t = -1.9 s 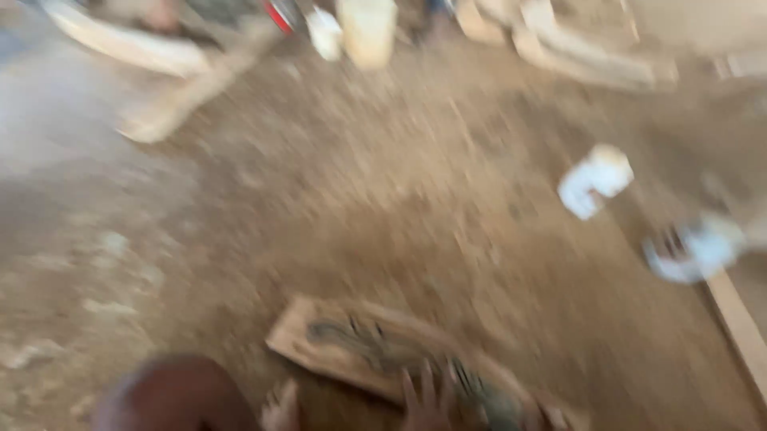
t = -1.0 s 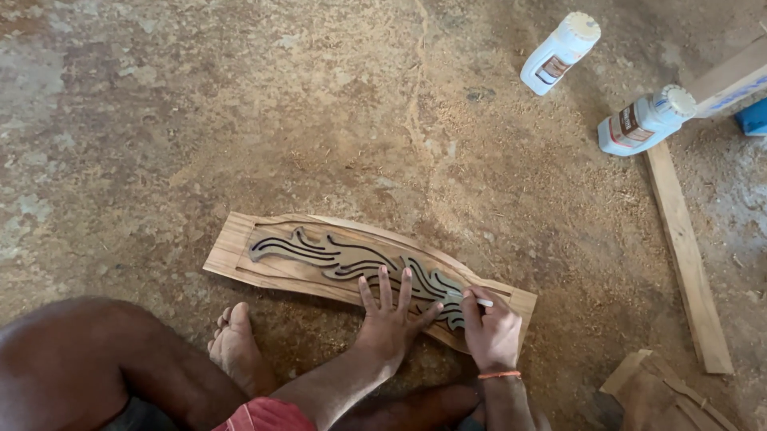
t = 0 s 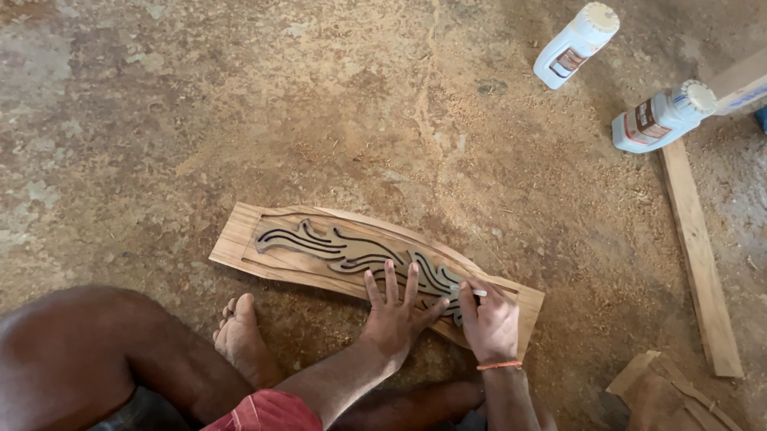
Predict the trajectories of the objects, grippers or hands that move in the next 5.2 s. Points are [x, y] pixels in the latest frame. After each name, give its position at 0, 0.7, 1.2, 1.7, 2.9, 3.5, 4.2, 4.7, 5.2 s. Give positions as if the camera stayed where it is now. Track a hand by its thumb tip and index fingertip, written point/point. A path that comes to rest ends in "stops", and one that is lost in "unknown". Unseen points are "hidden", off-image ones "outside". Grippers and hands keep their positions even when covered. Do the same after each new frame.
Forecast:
yellow and blue pencil with white end: [470, 291] [457, 285] [449, 275] [448, 268] [439, 253] [435, 249] [436, 247] [432, 247] [441, 248]
right hand: [465, 284]/[467, 279] [454, 279]/[455, 272] [448, 266]/[448, 263] [446, 261]/[448, 257] [435, 247]/[436, 241] [432, 243]/[434, 240] [435, 240]/[435, 238] [431, 240]/[433, 235] [438, 240]/[439, 238]

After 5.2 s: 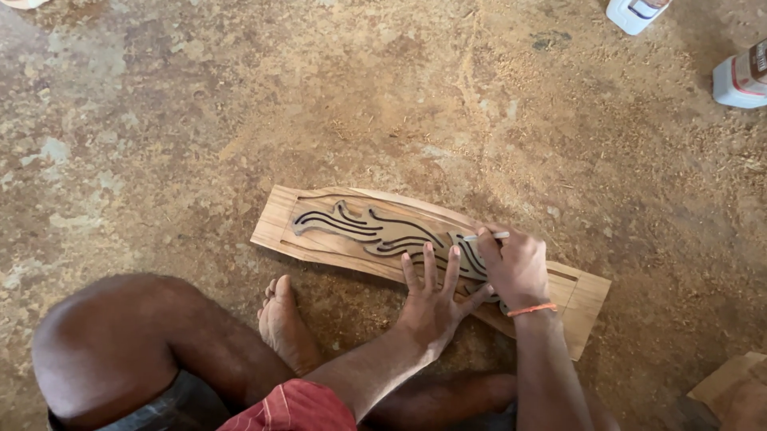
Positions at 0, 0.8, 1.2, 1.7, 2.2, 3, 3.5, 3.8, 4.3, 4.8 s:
yellow and blue pencil with white end: [487, 236] [492, 244] [498, 258] [507, 270] [513, 268] [510, 261] [509, 264] [503, 264] [506, 273] [504, 273]
right hand: [482, 228]/[485, 225] [492, 237]/[489, 234] [496, 252]/[492, 249] [504, 261]/[500, 257] [504, 262]/[503, 265] [507, 263]/[507, 266] [506, 263]/[508, 265] [499, 261]/[504, 263] [501, 270]/[507, 263] [498, 270]/[503, 263]

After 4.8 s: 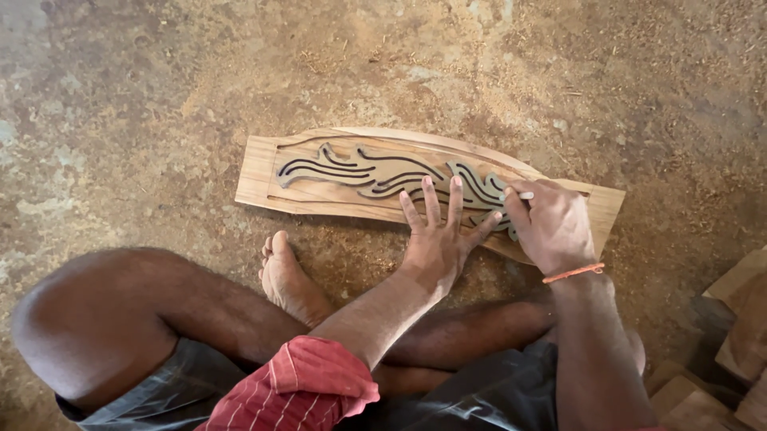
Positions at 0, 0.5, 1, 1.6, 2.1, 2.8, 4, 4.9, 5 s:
yellow and blue pencil with white end: [516, 195] [518, 193] [508, 185] [485, 159] [479, 152] [507, 166] [523, 194] [499, 192] [497, 191]
left hand: [453, 266]/[498, 216] [455, 263]/[499, 214] [450, 263]/[496, 213] [448, 270]/[493, 213] [446, 268]/[494, 212] [449, 262]/[492, 210] [448, 260]/[495, 209] [442, 256]/[492, 208] [442, 255]/[491, 208]
right hand: [510, 192]/[515, 184] [513, 190]/[519, 185] [502, 180]/[502, 178] [479, 152]/[482, 148] [475, 144]/[476, 141] [505, 155]/[502, 157] [516, 186]/[519, 184] [495, 184]/[498, 179] [492, 185]/[495, 180]

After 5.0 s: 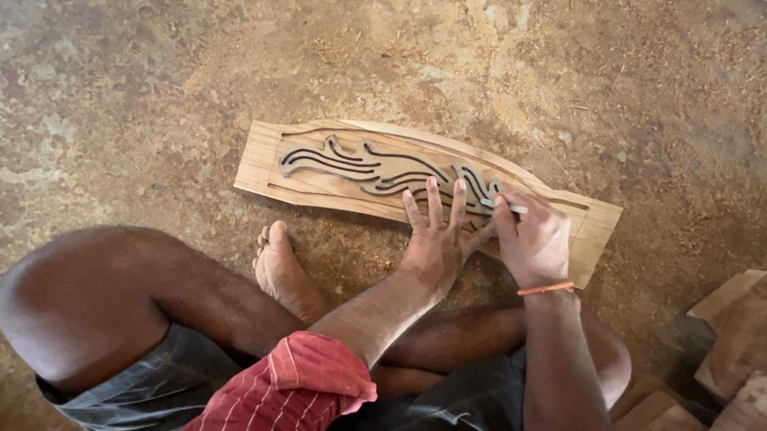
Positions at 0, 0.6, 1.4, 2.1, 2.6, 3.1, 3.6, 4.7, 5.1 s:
yellow and blue pencil with white end: [505, 206] [499, 201] [486, 183] [489, 184] [491, 183] [493, 183] [488, 184] [503, 192] [507, 196]
left hand: [442, 264]/[495, 222] [449, 265]/[492, 225] [442, 264]/[488, 225] [439, 263]/[490, 225] [442, 269]/[489, 226] [442, 271]/[490, 226] [439, 264]/[480, 230] [448, 264]/[495, 221] [446, 267]/[496, 222]
right hand: [500, 200]/[503, 195] [494, 192]/[497, 186] [485, 176]/[486, 173] [484, 176]/[487, 173] [487, 176]/[488, 172] [492, 174]/[486, 170] [485, 177]/[487, 172] [500, 185]/[493, 182] [504, 190]/[500, 185]

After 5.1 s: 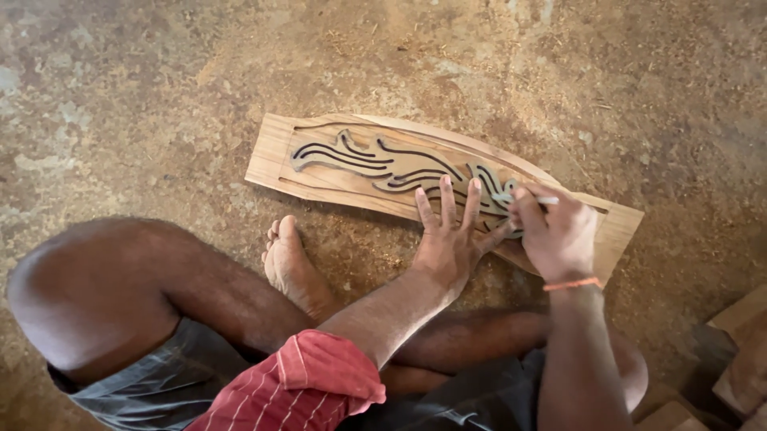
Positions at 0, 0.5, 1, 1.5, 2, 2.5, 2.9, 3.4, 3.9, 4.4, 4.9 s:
yellow and blue pencil with white end: [525, 198] [529, 198] [538, 201] [547, 200] [536, 200] [539, 204] [565, 210] [618, 195] [695, 193] [662, 209] [650, 211]
left hand: [459, 268]/[512, 224] [460, 271]/[513, 224] [461, 271]/[514, 224] [459, 272]/[514, 224] [459, 269]/[513, 225] [457, 270]/[512, 226] [460, 260]/[515, 223] [449, 258]/[520, 221] [425, 282]/[495, 237] [452, 336]/[480, 310] [461, 332]/[477, 314]
right hand: [522, 191]/[517, 186] [527, 190]/[519, 191] [535, 192]/[530, 195] [539, 191]/[535, 198] [536, 194]/[530, 200] [532, 196]/[533, 204] [569, 197]/[559, 200] [625, 187]/[605, 183] [708, 191]/[691, 184] [697, 241]/[669, 230] [677, 231]/[653, 224]

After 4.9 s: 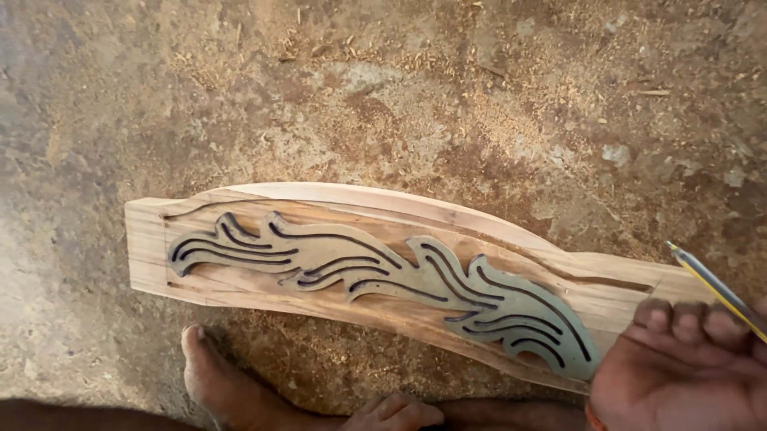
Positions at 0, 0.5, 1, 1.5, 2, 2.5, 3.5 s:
yellow and blue pencil with white end: [723, 295] [709, 316] [666, 334] [610, 315] [620, 322] [618, 321] [436, 354]
left hand: outside/[452, 425] outside [404, 370]/[307, 306] [257, 287]/[337, 263] [273, 226]/[385, 268] [292, 234]/[409, 278] [285, 246]/[406, 295]
right hand: outside/[725, 325] [752, 320]/[712, 308] [697, 334]/[660, 317] [630, 310]/[599, 303] [645, 320]/[617, 307] [641, 315]/[613, 309] [427, 347]/[427, 330]

